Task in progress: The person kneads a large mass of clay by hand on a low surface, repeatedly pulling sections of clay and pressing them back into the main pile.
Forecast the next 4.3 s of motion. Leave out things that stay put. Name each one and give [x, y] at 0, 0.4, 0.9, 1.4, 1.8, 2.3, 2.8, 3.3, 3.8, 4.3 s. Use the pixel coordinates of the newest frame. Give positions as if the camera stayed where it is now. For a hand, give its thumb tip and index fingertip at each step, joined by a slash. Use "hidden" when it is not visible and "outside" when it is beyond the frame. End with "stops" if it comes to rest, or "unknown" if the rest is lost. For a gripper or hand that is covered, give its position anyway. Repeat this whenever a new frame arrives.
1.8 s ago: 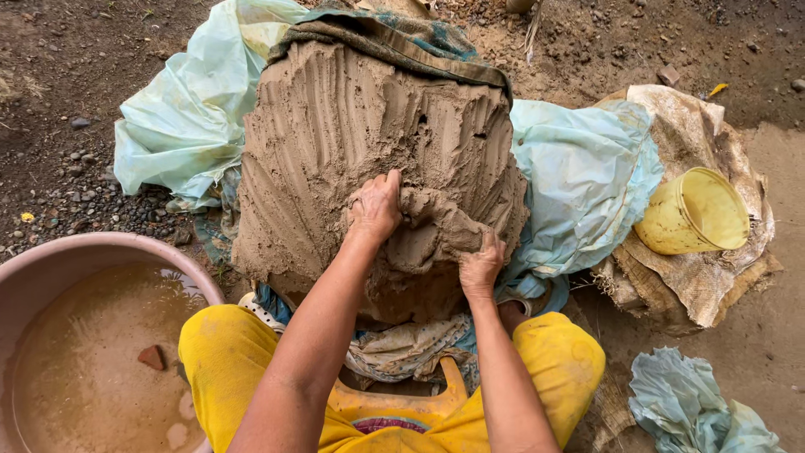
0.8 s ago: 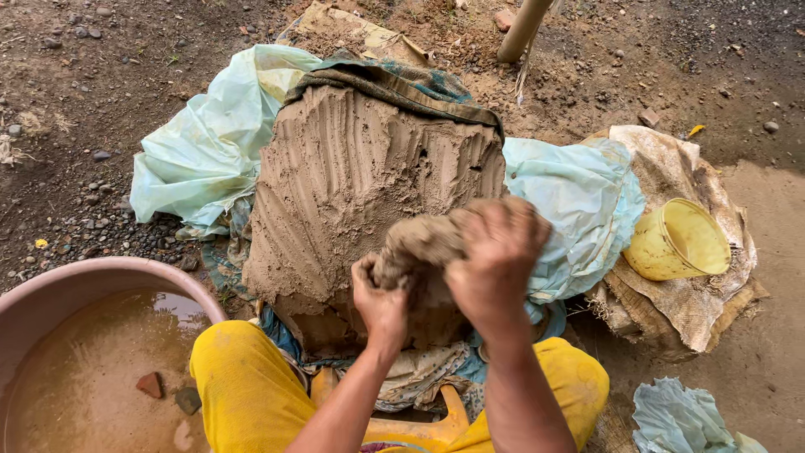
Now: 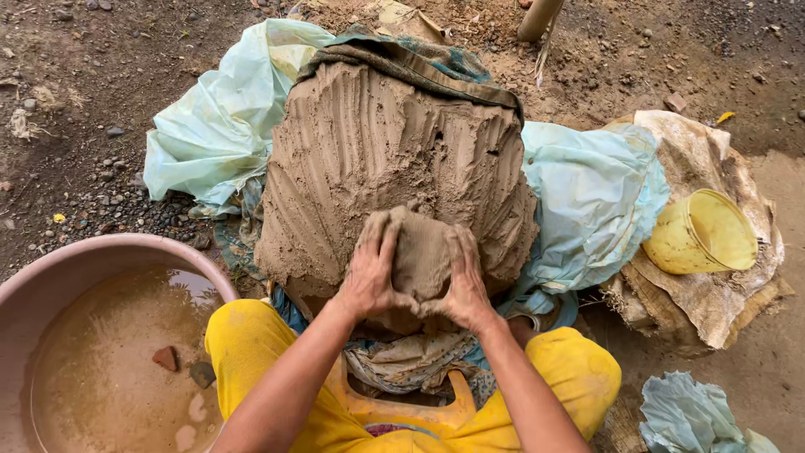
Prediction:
lump of brown clay: [420, 255] [420, 221] [421, 216] [417, 220] [422, 206] [421, 246] [420, 219] [416, 257] [419, 234] [426, 201]
left hand: [419, 305]/[390, 222] [387, 209]/[389, 182] [407, 259]/[386, 185] [400, 248]/[386, 195] [382, 200]/[386, 184] [420, 268]/[378, 197] [389, 219]/[394, 193] [412, 296]/[391, 227] [394, 231]/[402, 200] [402, 203]/[402, 183]
right hand: [414, 313]/[452, 230] [454, 212]/[451, 194] [424, 264]/[458, 195] [448, 247]/[449, 196] [464, 222]/[457, 190] [417, 286]/[459, 228] [451, 224]/[450, 191] [421, 293]/[448, 237] [443, 255]/[448, 213] [454, 216]/[459, 185]

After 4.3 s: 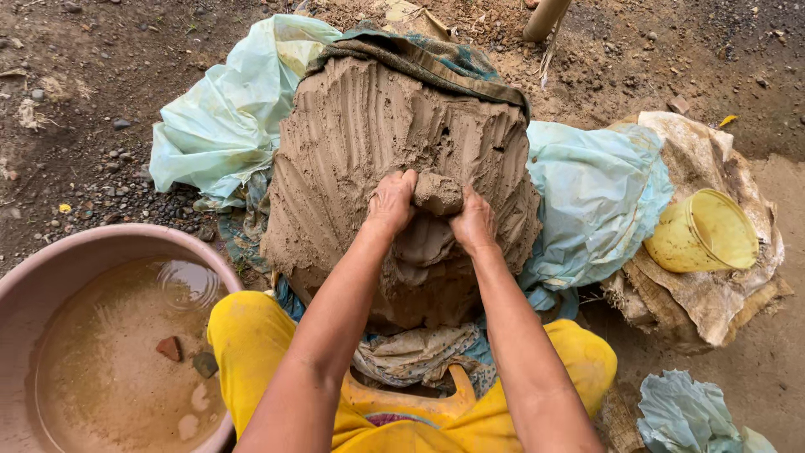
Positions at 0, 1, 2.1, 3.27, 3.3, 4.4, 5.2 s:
lump of brown clay: [433, 204] [430, 216] [415, 255] [413, 258] [413, 259] [412, 270] [426, 221]
left hand: [409, 206]/[409, 186] [404, 202]/[409, 193] [403, 300]/[404, 253] [400, 301]/[402, 251] [400, 302]/[402, 252] [415, 293]/[396, 241] [410, 208]/[409, 199]
right hand: [460, 220]/[466, 189] [467, 223]/[462, 195] [446, 269]/[469, 236] [446, 282]/[448, 255] [452, 279]/[451, 247] [431, 301]/[463, 241] [442, 221]/[450, 193]

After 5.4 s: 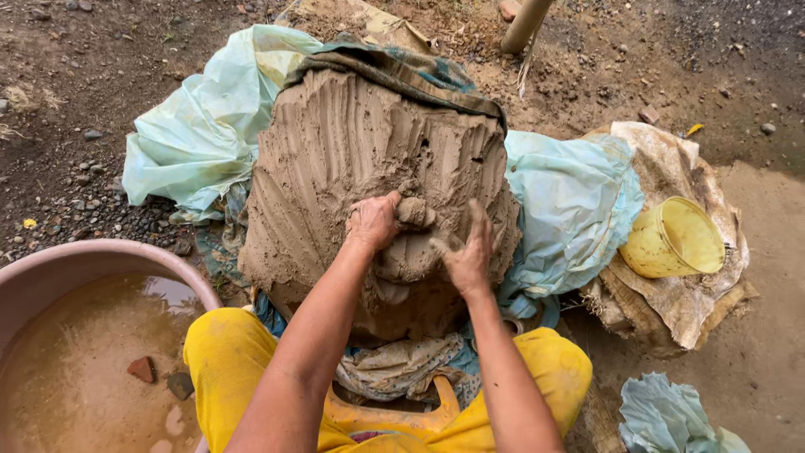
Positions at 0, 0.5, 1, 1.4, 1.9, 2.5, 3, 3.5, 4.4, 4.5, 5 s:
lump of brown clay: [413, 230] [415, 233] [416, 236] [422, 239] [423, 235] [425, 234] [420, 244] [424, 255] [426, 243] [421, 246] [412, 256]
left hand: [390, 224]/[393, 214] [380, 219]/[390, 213] [391, 220]/[393, 208] [440, 289]/[401, 230] [392, 235]/[400, 208] [385, 235]/[390, 217] [384, 256]/[395, 228] [389, 268]/[394, 243] [422, 200]/[413, 187] [418, 178]/[382, 137] [407, 293]/[383, 234]
right hand: [430, 243]/[473, 200] [457, 244]/[469, 224] [419, 260]/[459, 248] [453, 249]/[472, 228] [453, 250]/[471, 238] [447, 249]/[480, 234] [457, 250]/[483, 235] [449, 260]/[474, 253] [472, 264]/[476, 257] [464, 236]/[471, 223] [424, 283]/[449, 237]

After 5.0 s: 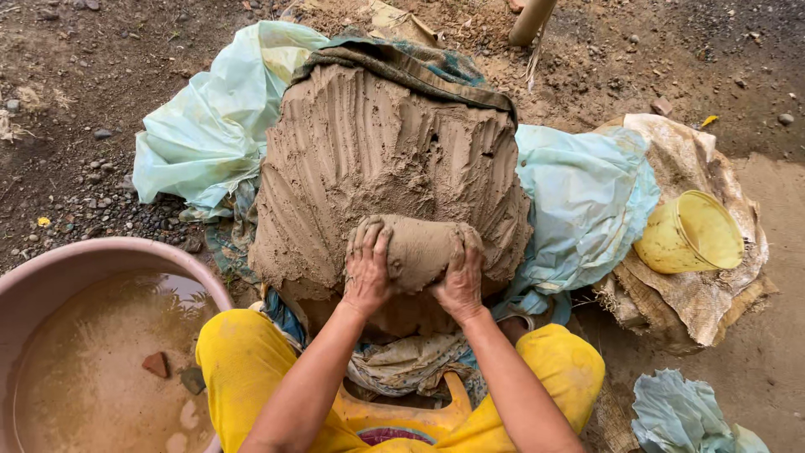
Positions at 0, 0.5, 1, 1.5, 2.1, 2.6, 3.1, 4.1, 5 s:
lump of brown clay: [416, 250] [424, 201] [417, 258] [424, 211] [416, 268] [427, 225] [433, 212] [431, 210] [429, 227]
left hand: [412, 288]/[387, 229] [399, 186]/[393, 172] [405, 301]/[386, 237] [386, 198]/[398, 180] [418, 305]/[384, 232] [400, 212]/[406, 189] [412, 215]/[408, 181] [398, 191]/[404, 189] [393, 212]/[403, 197]
right hand: [429, 277]/[454, 231] [463, 199]/[463, 185] [419, 302]/[456, 252] [443, 227]/[458, 199] [423, 307]/[462, 253] [448, 247]/[467, 212] [458, 219]/[470, 192] [469, 215]/[467, 194] [442, 247]/[467, 209]

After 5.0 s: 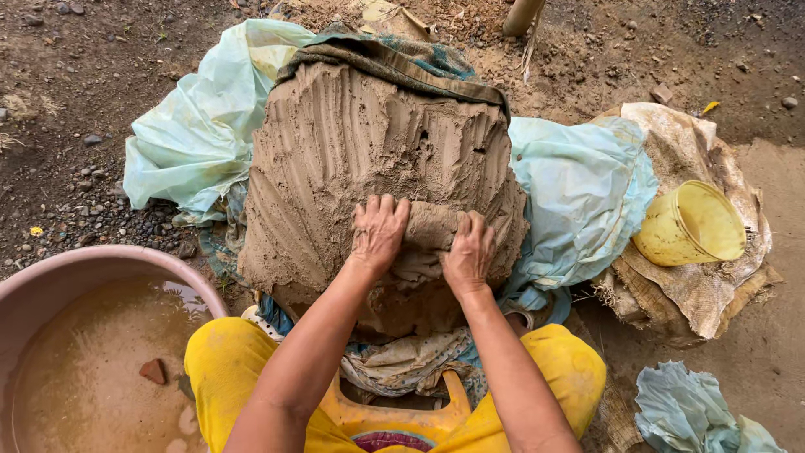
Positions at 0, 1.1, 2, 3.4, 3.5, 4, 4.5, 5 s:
lump of brown clay: [428, 232] [426, 235] [422, 230] [417, 250] [412, 272] [426, 225] [426, 232] [418, 254]
left hand: [389, 217]/[400, 201] [395, 235]/[400, 214] [398, 230]/[399, 211] [396, 281]/[391, 232] [409, 299]/[383, 236] [402, 207]/[410, 197] [403, 235]/[409, 205] [402, 264]/[429, 242]
right hand: [441, 251]/[467, 212] [445, 255]/[443, 235] [439, 255]/[432, 237] [429, 262]/[446, 221] [421, 305]/[447, 254] [452, 225]/[459, 201] [441, 251]/[452, 215] [438, 277]/[435, 259]

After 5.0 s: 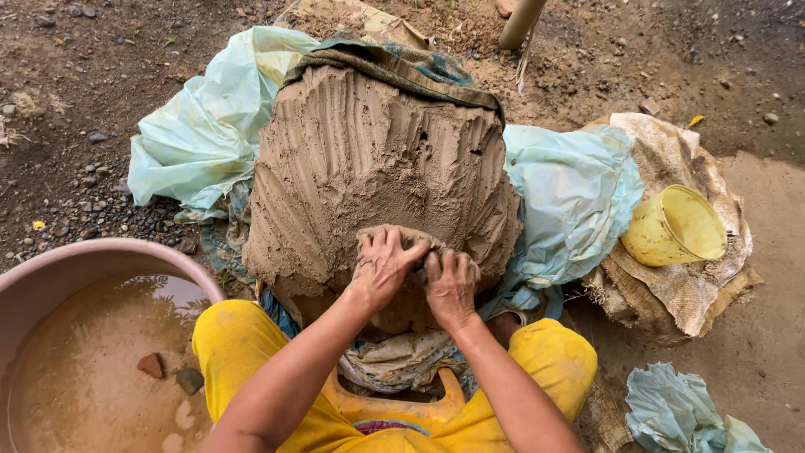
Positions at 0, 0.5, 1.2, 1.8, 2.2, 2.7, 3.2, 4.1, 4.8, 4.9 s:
lump of brown clay: [416, 249] [430, 226] [432, 240] [440, 277] [475, 291] [463, 306] [478, 279] outside [540, 404] [540, 404]
left hand: [401, 258]/[426, 237] [408, 211]/[420, 191] [404, 222]/[416, 212] [497, 312]/[519, 291] [550, 232]/[530, 175] [462, 289]/[451, 257] [489, 317]/[427, 224] [405, 240]/[390, 177] [356, 241]/[342, 181] [359, 246]/[345, 187]
right hand: [435, 272]/[432, 253] [449, 239]/[469, 200] [454, 273]/[474, 260] [471, 290]/[462, 296] [483, 266]/[471, 267] [453, 310]/[450, 309] [473, 292]/[473, 288] [606, 449]/outside [498, 438]/[526, 428] [503, 424]/[526, 416]

